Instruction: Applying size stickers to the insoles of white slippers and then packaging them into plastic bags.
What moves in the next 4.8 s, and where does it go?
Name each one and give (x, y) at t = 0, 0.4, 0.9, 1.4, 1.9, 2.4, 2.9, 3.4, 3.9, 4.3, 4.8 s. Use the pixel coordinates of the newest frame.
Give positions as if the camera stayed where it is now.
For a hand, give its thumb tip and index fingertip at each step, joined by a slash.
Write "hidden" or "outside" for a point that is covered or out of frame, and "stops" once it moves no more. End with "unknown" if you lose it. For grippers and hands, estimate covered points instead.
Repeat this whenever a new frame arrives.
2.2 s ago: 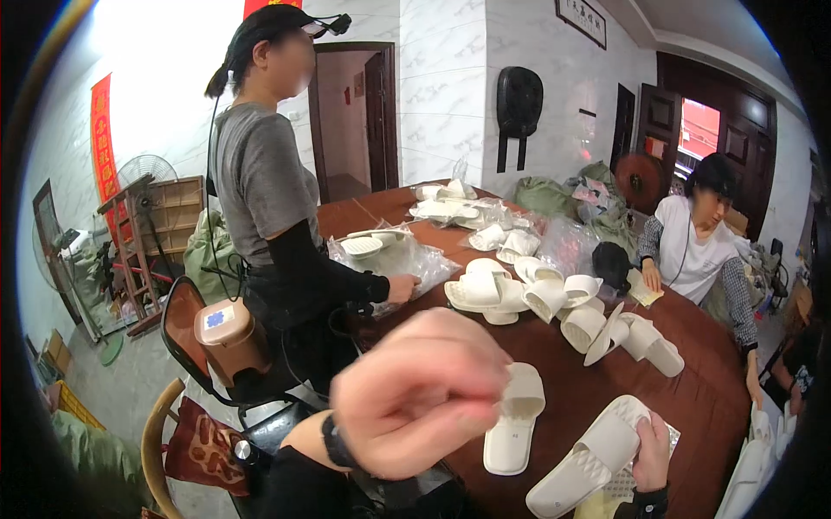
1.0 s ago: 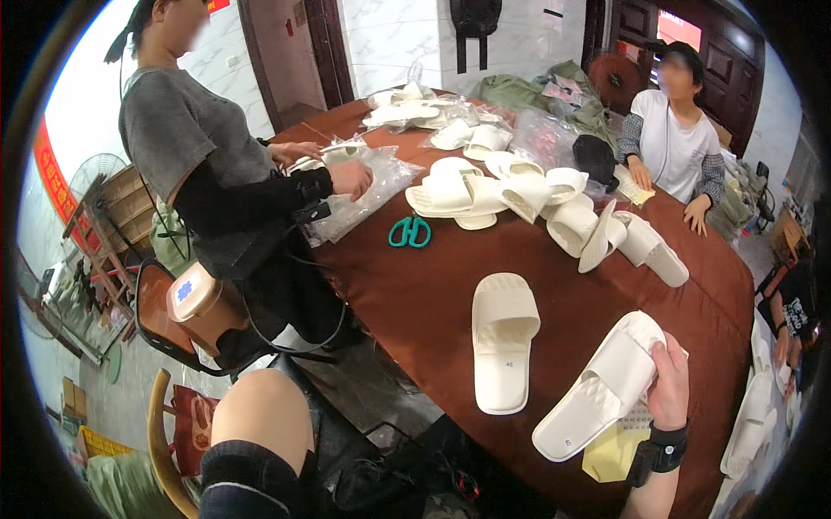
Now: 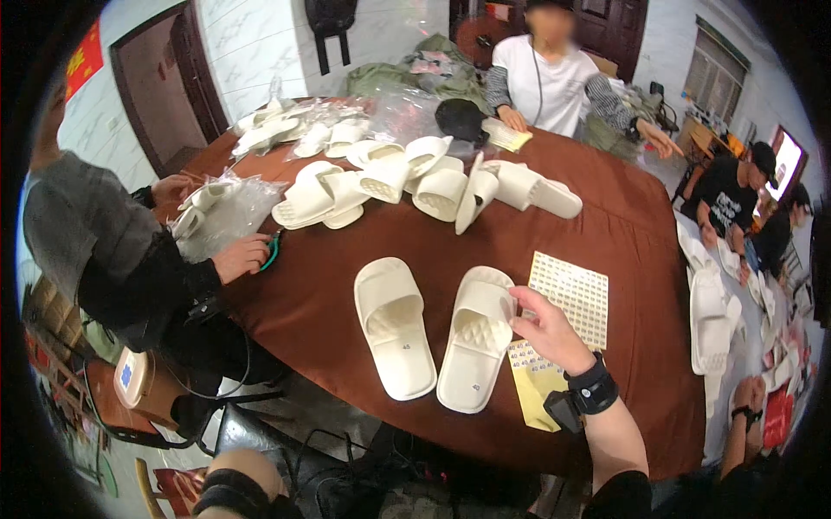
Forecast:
white slipper: (476, 339) (474, 336) (466, 323) stops
right hand: (511, 322)/(510, 291) (502, 329)/(502, 290) (505, 321)/(500, 303) (495, 323)/(492, 310) (505, 350)/(502, 338) (510, 351)/(506, 338) (515, 351)/(508, 336) (519, 351)/(511, 336) (522, 351)/(514, 336) (521, 350)/(513, 334) (552, 400)/(545, 388)

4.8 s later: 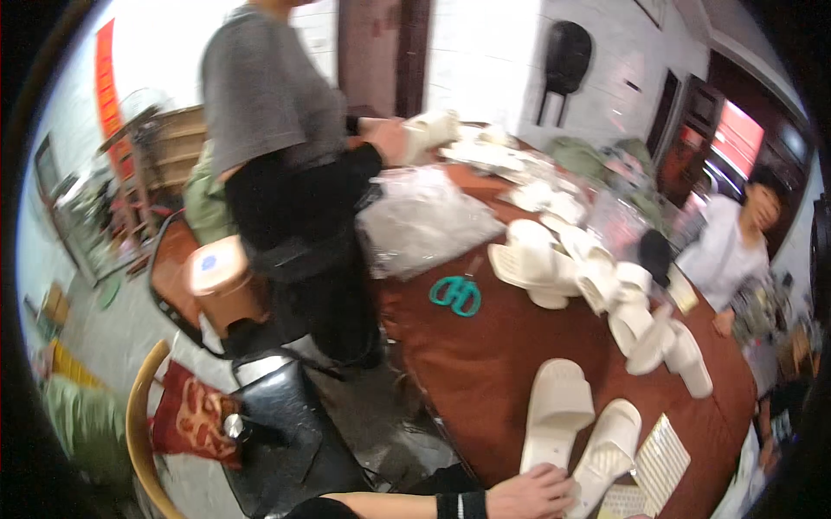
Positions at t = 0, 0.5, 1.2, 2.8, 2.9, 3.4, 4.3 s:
left hand: (562, 514)/(571, 503) (543, 500)/(561, 491) (548, 484)/(563, 476) (531, 500)/(552, 491) (538, 506)/(560, 496) (540, 508)/(563, 495) (573, 514)/(573, 500)

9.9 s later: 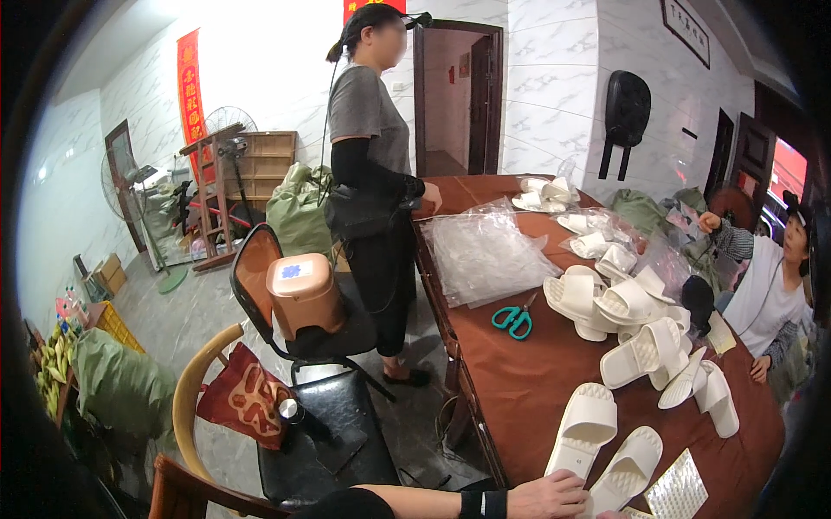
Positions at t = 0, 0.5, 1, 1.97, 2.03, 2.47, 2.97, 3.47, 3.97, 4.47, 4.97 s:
left hand: outside/(579, 511) (557, 515)/(573, 504) (551, 511)/(568, 502) (548, 514)/(568, 505) (547, 514)/(568, 505) (548, 514)/(569, 505) (552, 513)/(569, 503) (555, 511)/(571, 501) (575, 515)/(580, 504) outside/(580, 509) outside/(576, 509)
right hand: outside/(602, 518) outside/(587, 516) outside/(581, 513) outside/(584, 518) outside outside outside/(583, 518) outside/(585, 518) outside outside outside

